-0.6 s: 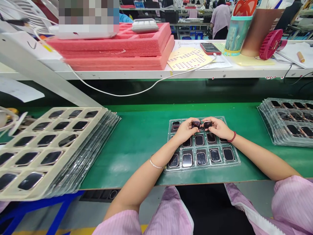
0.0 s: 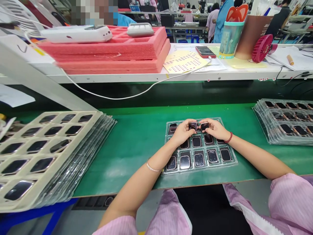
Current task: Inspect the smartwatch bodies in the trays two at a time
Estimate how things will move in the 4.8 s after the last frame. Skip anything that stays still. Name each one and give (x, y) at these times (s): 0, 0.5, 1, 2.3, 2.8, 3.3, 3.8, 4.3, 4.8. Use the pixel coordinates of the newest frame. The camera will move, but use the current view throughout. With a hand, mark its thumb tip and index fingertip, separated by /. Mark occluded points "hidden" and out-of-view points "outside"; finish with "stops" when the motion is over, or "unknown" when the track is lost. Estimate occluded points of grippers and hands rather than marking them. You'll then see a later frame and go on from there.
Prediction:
black square smartwatch body: (193, 126) (243, 187) (218, 232) (190, 126) (187, 126) (182, 125) (188, 125) (188, 125) (189, 122)
black square smartwatch body: (204, 126) (206, 125) (217, 118) (203, 124) (209, 122) (218, 120) (199, 122) (200, 124) (199, 120)
left hand: (196, 131)/(197, 122) (228, 209)/(258, 182) outside/(242, 222) (192, 129)/(193, 122) unknown
right hand: (206, 131)/(199, 124) (205, 130)/(200, 123) (222, 114)/(214, 111) (202, 125)/(198, 120) unknown

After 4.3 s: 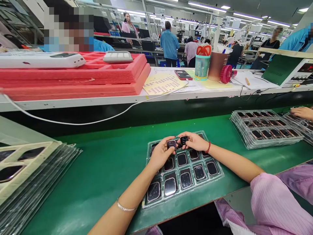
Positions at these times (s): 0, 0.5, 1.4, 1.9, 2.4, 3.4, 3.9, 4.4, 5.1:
black square smartwatch body: (171, 144) (172, 140) (176, 143) (174, 142) (171, 143) (192, 141) (191, 141) (191, 141) hidden
black square smartwatch body: (184, 140) (182, 137) (183, 140) (183, 138) (183, 140) (200, 138) stops
black square smartwatch body: hidden hidden hidden hidden hidden hidden hidden (153, 168) (161, 156)
black square smartwatch body: (169, 164) (169, 164) (169, 164) (169, 164) (169, 164) (169, 164) (169, 164) (169, 164) (180, 150)
left hand: (177, 147)/(175, 138) (173, 142)/(172, 133) (177, 145)/(174, 134) (175, 144)/(176, 136) (175, 148)/(175, 139) (192, 137)/(193, 138) (178, 148)/(181, 144) (155, 170)/(156, 164) (166, 157)/(165, 155)
right hand: (185, 145)/(178, 137) (183, 141)/(178, 131) (183, 143)/(179, 136) (184, 140)/(179, 134) (184, 146)/(178, 137) (201, 147)/(196, 144) unknown

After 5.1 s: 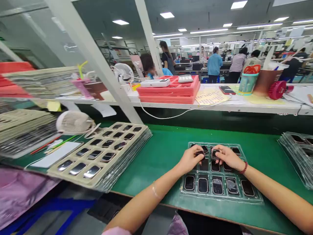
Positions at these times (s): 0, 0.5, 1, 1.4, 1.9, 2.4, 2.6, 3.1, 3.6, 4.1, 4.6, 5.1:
black square smartwatch body: (200, 153) (208, 150) (209, 149) (210, 148) (213, 149) (209, 146) (209, 146) (210, 150) stops
black square smartwatch body: (215, 154) (217, 152) (219, 149) (221, 144) (221, 146) (218, 147) (220, 146) (222, 151) stops
left hand: (204, 155)/(203, 153) (213, 150)/(212, 148) (211, 152)/(212, 143) (211, 149)/(211, 140) (212, 150)/(209, 139) (210, 147)/(211, 141) (210, 152)/(212, 141) (210, 149)/(213, 146) (213, 150)/(213, 146) (213, 150)/(212, 147) (212, 151)/(213, 148) (210, 152)/(212, 146)
right hand: (212, 154)/(212, 152) (215, 152)/(214, 152) (217, 152)/(216, 147) (223, 145)/(219, 138) (222, 146)/(217, 141) (220, 147)/(215, 141) (220, 150)/(216, 141) (220, 147)/(217, 146) (217, 150)/(216, 146) (217, 150)/(215, 146) (218, 150)/(216, 148) (220, 152)/(215, 147)

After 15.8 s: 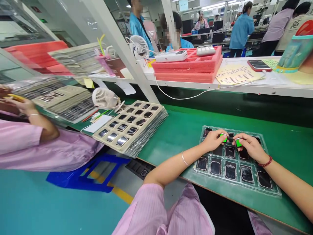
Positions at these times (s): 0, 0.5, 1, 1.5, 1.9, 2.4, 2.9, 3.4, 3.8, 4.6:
black square smartwatch body: (224, 138) (225, 135) (224, 135) (223, 135) (224, 135) (223, 134) (224, 134) (223, 129) (221, 128) (227, 136)
black square smartwatch body: (239, 142) (238, 141) (237, 138) (236, 139) (237, 140) (236, 138) (236, 139) (238, 133) (243, 132) (239, 138)
left hand: (228, 137)/(229, 137) (224, 138)/(228, 129) (226, 138)/(229, 130) (224, 140)/(228, 131) (225, 140)/(228, 131) (225, 138)/(228, 131) (225, 140)/(228, 129) (226, 132)/(226, 127) (217, 121)/(227, 132) (226, 141)/(230, 131)
right hand: (237, 140)/(233, 140) (235, 142)/(232, 137) (235, 143)/(232, 133) (237, 143)/(230, 134) (236, 141)/(231, 135) (236, 143)/(230, 134) (236, 145)/(230, 135) (239, 137)/(235, 130) (248, 127)/(235, 132) (235, 143)/(234, 135)

